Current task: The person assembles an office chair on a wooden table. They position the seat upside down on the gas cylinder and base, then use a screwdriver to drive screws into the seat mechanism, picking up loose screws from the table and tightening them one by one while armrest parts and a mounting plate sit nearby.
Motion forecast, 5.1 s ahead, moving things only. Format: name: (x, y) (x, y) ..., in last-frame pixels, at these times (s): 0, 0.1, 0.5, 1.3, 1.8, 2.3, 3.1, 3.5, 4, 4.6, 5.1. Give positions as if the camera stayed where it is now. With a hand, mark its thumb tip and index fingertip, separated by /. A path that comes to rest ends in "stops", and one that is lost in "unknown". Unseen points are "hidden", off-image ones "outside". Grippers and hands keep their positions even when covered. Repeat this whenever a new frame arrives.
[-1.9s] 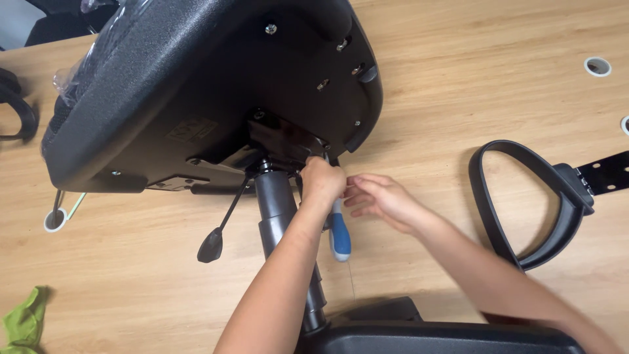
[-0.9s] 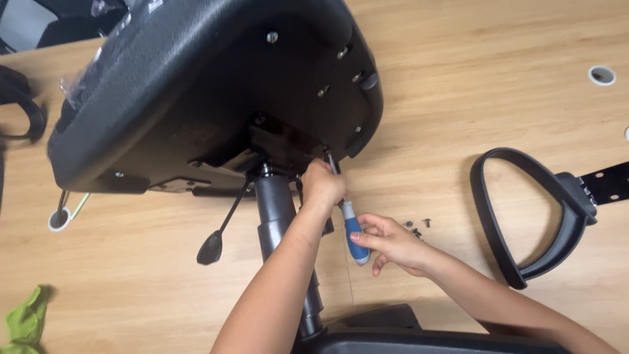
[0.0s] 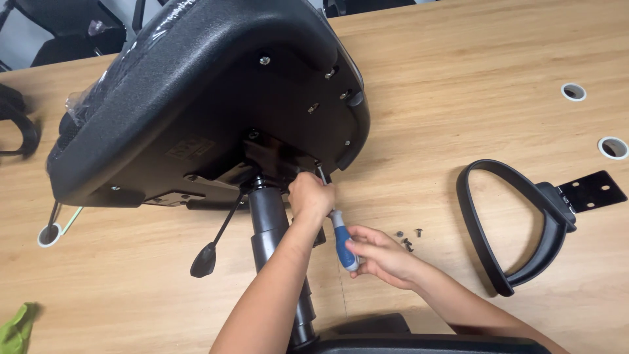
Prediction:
blue and grey screwdriver: (340, 228) (344, 229) (345, 227) (342, 228) (343, 227) (340, 228) (341, 238) (362, 244) (384, 213) (407, 219) (411, 224)
small black screw: (317, 163) (317, 163) (317, 163) (317, 163) (317, 163) (317, 163) hidden hidden (363, 215) hidden hidden
left hand: (330, 186)/(322, 189) (328, 186)/(324, 189) (335, 187)/(326, 189) (328, 188)/(327, 187) (332, 186)/(325, 186) (328, 192)/(326, 196) (330, 182)/(319, 172) (327, 180)/(320, 172) (361, 220)/(357, 214) (334, 209)/(332, 204) (333, 227)/(336, 221)
right hand: (346, 244)/(339, 237) (354, 237)/(338, 236) (343, 248)/(343, 238) (358, 229)/(336, 234) (356, 219)/(332, 232) (350, 218)/(342, 231) (342, 241)/(337, 236) (361, 260)/(352, 248) (366, 219)/(368, 215) (404, 235)/(407, 231) (402, 238)/(408, 235)

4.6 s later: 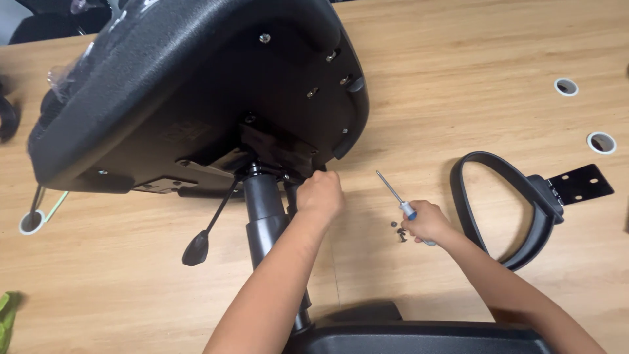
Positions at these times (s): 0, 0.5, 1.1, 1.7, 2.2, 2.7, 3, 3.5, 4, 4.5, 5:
blue and grey screwdriver: (406, 207) (408, 213) (346, 204) (204, 208) (204, 203) (206, 201) (204, 203) (202, 203) (205, 199) (200, 204) (194, 205)
left hand: (335, 195)/(332, 189) (332, 213)/(336, 207) (324, 166)/(321, 173) (195, 161)/(204, 153) (192, 159)/(202, 151) (196, 157)/(205, 148) (193, 152)/(205, 149) (196, 148)/(202, 152) (193, 146)/(203, 149) (195, 148)/(203, 159) (193, 142)/(206, 152)
right hand: (402, 223)/(405, 219) (399, 226)/(405, 223) (345, 216)/(343, 207) (195, 228)/(198, 222) (197, 218)/(192, 225) (199, 219)/(195, 222) (200, 225)/(194, 213) (190, 227)/(181, 222) (186, 224)/(203, 210) (180, 240)/(194, 229) (173, 237)/(172, 221)

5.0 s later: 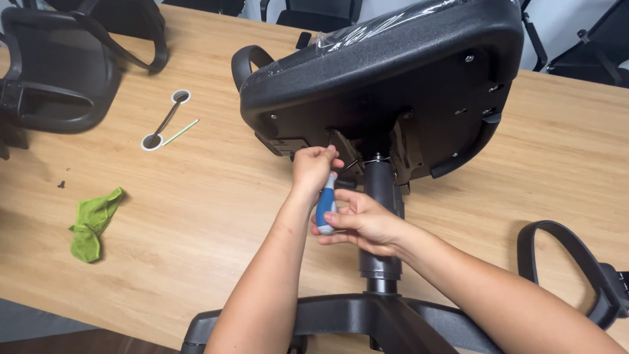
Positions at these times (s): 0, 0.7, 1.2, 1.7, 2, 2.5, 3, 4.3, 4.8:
left hand: (333, 146)/(339, 156) (334, 146)/(332, 153) (331, 144)/(335, 152) (338, 145)/(338, 153) (337, 145)/(338, 154) (334, 145)/(336, 149) (335, 143)/(329, 143) (345, 152)/(338, 148) (339, 149)/(339, 148)
right hand: (327, 211)/(315, 200) (322, 214)/(314, 202) (323, 220)/(314, 210) (316, 218)/(318, 217) (319, 217)/(322, 213) (326, 213)/(312, 205) (327, 217)/(327, 207) (330, 213)/(327, 211) (338, 217)/(321, 205)

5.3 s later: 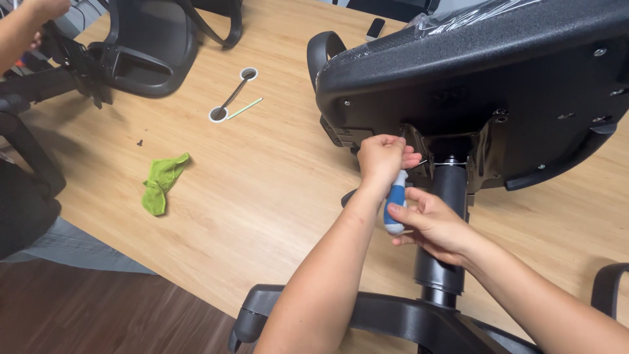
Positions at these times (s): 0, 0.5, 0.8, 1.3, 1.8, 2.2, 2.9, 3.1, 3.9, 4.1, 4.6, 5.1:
right hand: (392, 208)/(385, 199) (395, 205)/(384, 196) (392, 208)/(383, 192) (405, 209)/(386, 192) (395, 209)/(389, 204) (398, 202)/(386, 201) (398, 209)/(389, 202) (398, 206)/(381, 196) (399, 210)/(381, 194) (389, 203)/(384, 195) (397, 210)/(379, 197) (402, 225)/(384, 210)

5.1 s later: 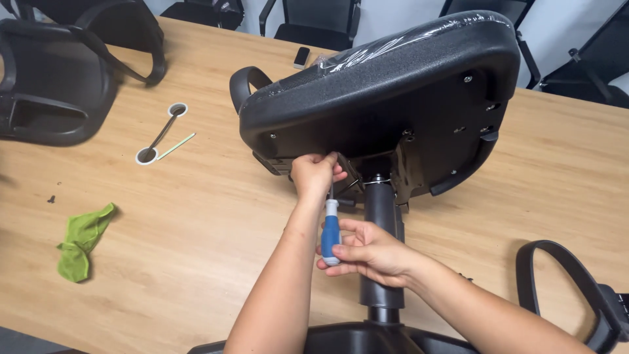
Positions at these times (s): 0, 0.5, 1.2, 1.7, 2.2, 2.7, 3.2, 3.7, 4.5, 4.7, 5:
blue and grey screwdriver: (331, 215) (339, 215) (329, 216) (332, 210) (332, 215) (323, 215) (352, 199) (335, 197) (344, 188) stops
left hand: (333, 151)/(334, 161) (334, 151)/(337, 161) (324, 156)/(332, 161) (328, 155)/(328, 156) (328, 153)/(331, 157) (323, 152)/(331, 157) stops
right hand: (334, 245)/(320, 230) (338, 240)/(325, 226) (314, 237)/(320, 240) (324, 225)/(318, 229) (313, 248)/(327, 226) (320, 237)/(315, 237) (366, 207)/(351, 210) (320, 239)/(332, 208) (346, 218)/(342, 201) (340, 223)/(341, 200) (348, 217)/(345, 195)

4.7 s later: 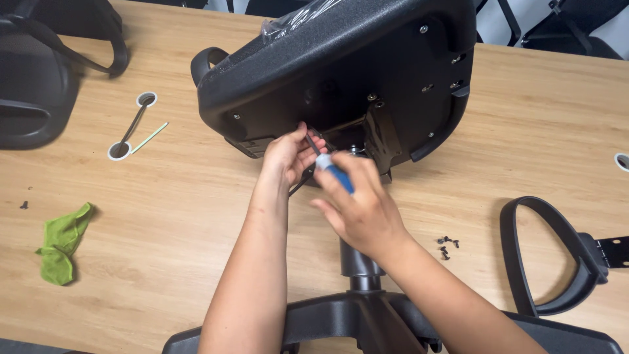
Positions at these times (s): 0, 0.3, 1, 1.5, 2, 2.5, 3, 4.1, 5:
blue and grey screwdriver: (325, 164) (325, 161) (324, 163) (326, 167) (325, 166) (322, 160) (325, 163) (339, 153) (330, 157)
right hand: (319, 201)/(318, 176) (327, 194)/(322, 171) (324, 197)/(314, 166) (328, 201)/(315, 179) (337, 205)/(325, 192) (322, 195)/(315, 173) (332, 195)/(322, 169) (338, 178)/(353, 134) (339, 189)/(335, 175)

